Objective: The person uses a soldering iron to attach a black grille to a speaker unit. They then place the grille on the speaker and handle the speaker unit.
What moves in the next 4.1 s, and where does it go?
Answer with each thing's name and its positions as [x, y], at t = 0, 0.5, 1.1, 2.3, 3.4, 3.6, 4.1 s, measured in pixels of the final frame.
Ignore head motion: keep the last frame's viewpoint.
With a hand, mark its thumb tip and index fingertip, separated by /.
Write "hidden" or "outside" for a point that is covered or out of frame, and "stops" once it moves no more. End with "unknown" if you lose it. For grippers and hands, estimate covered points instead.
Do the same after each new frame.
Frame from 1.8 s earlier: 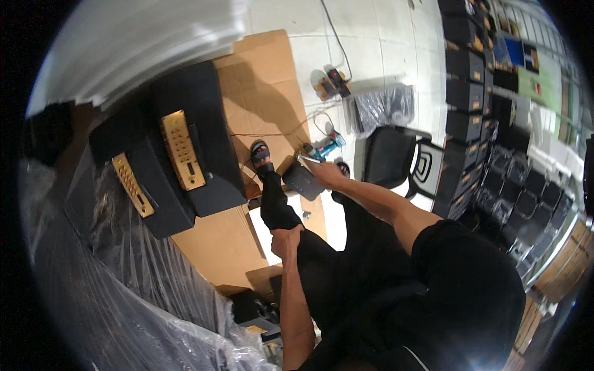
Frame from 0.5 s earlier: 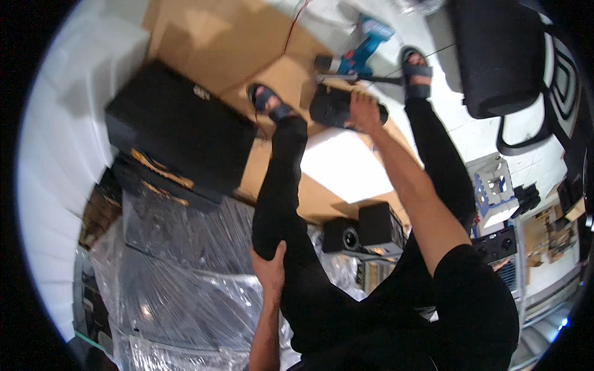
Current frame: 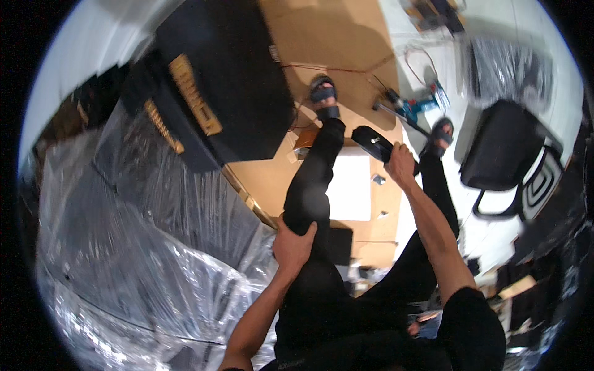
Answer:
small black zip case: [381, 147] [240, 147] [243, 156] hidden hidden hidden hidden
left hand: [313, 224]/[284, 215] [331, 220]/[304, 213] [323, 227]/[304, 214] [497, 278]/[496, 270] [404, 307]/[409, 305] [395, 327]/[397, 329] [398, 321]/[401, 321]
right hand: [391, 161]/[396, 150] [245, 157]/[224, 144] [251, 171]/[230, 171] [397, 275]/[391, 269] [367, 319]/[361, 318] [364, 321]/[358, 321] [367, 312]/[361, 312]

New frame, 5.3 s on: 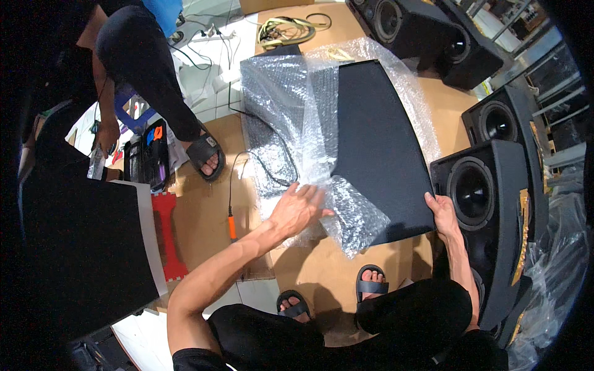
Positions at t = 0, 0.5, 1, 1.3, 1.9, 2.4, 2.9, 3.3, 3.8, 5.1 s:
black speaker grille: [376, 153] [411, 142] [370, 82] [323, 70] [325, 169] [334, 191] [353, 195] [355, 210] [341, 226] [312, 230]
orange and grey soldering iron: [232, 232] [232, 232] [232, 232] [232, 232] [232, 232] [232, 232] [246, 217] [237, 209] [202, 49] [204, 153]
clear bubble wrap sheet: [325, 167] [322, 161] [308, 246] stops
left hand: [326, 214]/[317, 191] [342, 163]/[336, 160] [435, 215]/[389, 145] [379, 170]/[347, 110] [281, 216]/[268, 173] [316, 243]/[317, 215] [341, 248]/[343, 229] [337, 262]/[338, 240] [320, 269]/[323, 241] [306, 295]/[310, 275]
right hand: [427, 194]/[418, 202] [453, 225]/[452, 240] [401, 236]/[402, 243] [348, 247]/[364, 243] [377, 200]/[373, 212] [369, 201]/[378, 186] [237, 219]/[244, 214] [225, 212]/[234, 213] [212, 13]/[208, 30] [198, 158]/[207, 136]

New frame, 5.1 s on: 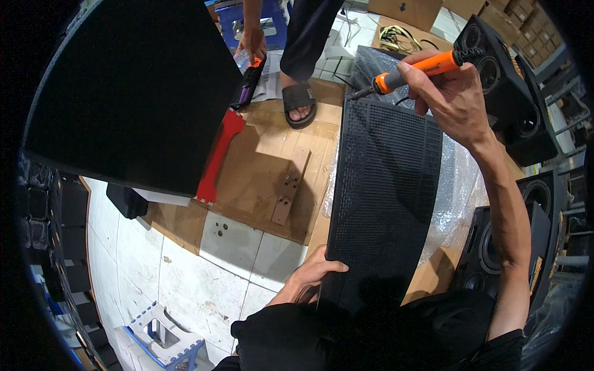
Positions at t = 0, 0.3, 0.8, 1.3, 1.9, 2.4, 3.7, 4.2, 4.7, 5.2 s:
black speaker grille: [381, 209] [381, 209] [383, 208] [383, 209] [386, 209] [385, 210] [359, 210] stops
orange and grey soldering iron: [408, 73] [403, 75] [401, 95] [411, 88] [404, 99] [405, 93] [491, 98] [467, 102] [459, 107] [461, 106]
left hand: [345, 268]/[354, 252] [346, 270]/[355, 252] [349, 270]/[356, 251] [350, 269]/[357, 251] [350, 270]/[357, 252] [351, 269]/[358, 252] [327, 268]/[331, 241] [324, 269]/[328, 240] [326, 270]/[331, 243] [327, 270]/[334, 244]
right hand: [406, 72]/[401, 67] [396, 78]/[394, 70] [397, 105]/[397, 91] [408, 92]/[403, 77] [402, 107]/[401, 91] [402, 96]/[397, 85] [497, 90]/[489, 86] [470, 95]/[462, 89] [453, 107]/[451, 97] [457, 105]/[452, 94]

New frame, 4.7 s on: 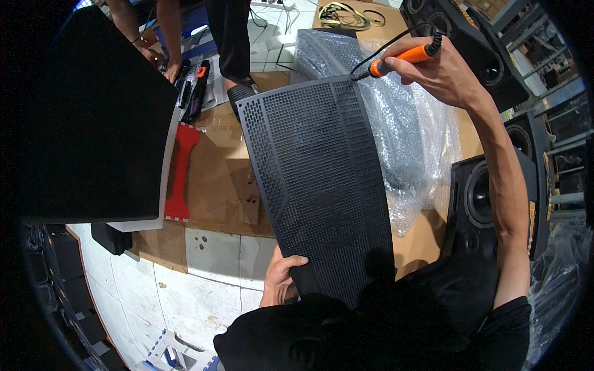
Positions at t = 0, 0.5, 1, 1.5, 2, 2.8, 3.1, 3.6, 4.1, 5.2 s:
black speaker grille: [323, 195] [324, 195] [323, 194] [320, 190] [304, 185] [304, 185] [301, 187] [324, 167] [331, 169] [340, 174]
orange and grey soldering iron: [394, 62] [396, 61] [399, 56] [435, 46] [414, 46] [401, 55] [470, 80] [485, 204] [496, 222] [492, 244]
left hand: [305, 260]/[305, 232] [306, 260]/[308, 232] [306, 260]/[306, 232] [302, 260]/[297, 229] [292, 261]/[285, 226] [291, 262]/[285, 227] [285, 246]/[279, 217] [266, 169]/[275, 156] [271, 165]/[285, 147] [280, 161]/[285, 156]
right hand: [389, 64]/[388, 56] [393, 60]/[389, 52] [396, 51]/[393, 46] [451, 31]/[441, 32] [431, 45]/[414, 31] [419, 60]/[403, 44] [497, 86]/[481, 78] [502, 184]/[492, 195] [512, 204]/[510, 210] [495, 242]/[501, 238]

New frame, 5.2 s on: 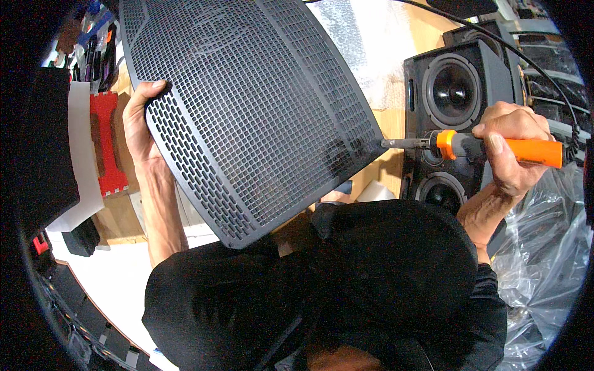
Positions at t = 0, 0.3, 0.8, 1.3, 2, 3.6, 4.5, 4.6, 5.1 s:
black speaker grille: [237, 79] [235, 79] [239, 79] [241, 77] [257, 96] [263, 99] [269, 99] [264, 105] [266, 105]
orange and grey soldering iron: [469, 147] [463, 150] [477, 150] [466, 152] [498, 153] [340, 248] [354, 222] [345, 217] [471, 57]
left hand: [161, 88]/[164, 80] [162, 86]/[165, 81] [168, 86]/[172, 80] [168, 85]/[176, 76] [177, 80]/[178, 75] [208, 70]/[214, 60] [212, 70]/[220, 63] [205, 77]/[214, 71] [203, 76]/[205, 71]
right hand: [474, 143]/[481, 139] [468, 159]/[477, 143] [498, 162]/[494, 139] [481, 173]/[478, 146] [518, 179]/[511, 139] [380, 277]/[356, 258] [415, 248]/[376, 226] [411, 239]/[369, 218] [500, 13]/[471, 8]

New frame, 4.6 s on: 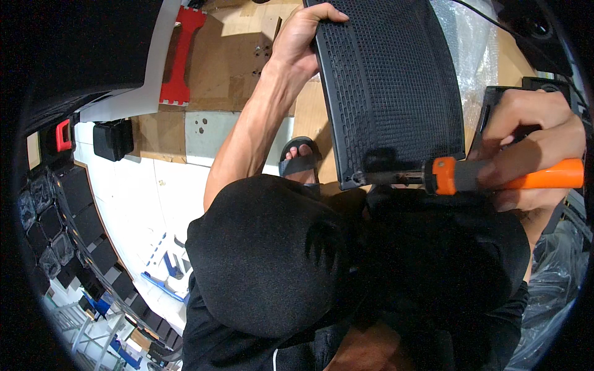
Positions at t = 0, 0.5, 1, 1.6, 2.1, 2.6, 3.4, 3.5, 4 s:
black speaker grille: [387, 67] [389, 68] [356, 56] outside [469, 45] [323, 31] [306, 7] [312, 11] outside
orange and grey soldering iron: [469, 175] [556, 109] [537, 82] [434, 9] outside [289, 25] [290, 29] [288, 30] hidden
left hand: [343, 18]/[352, 17] [341, 16]/[343, 13] [292, 32]/[297, 12] [343, 42]/[348, 7] [364, 145]/[401, 131] [287, 140]/[299, 124] [266, 129]/[270, 129] [269, 130]/[273, 128] [232, 100]/[223, 53]

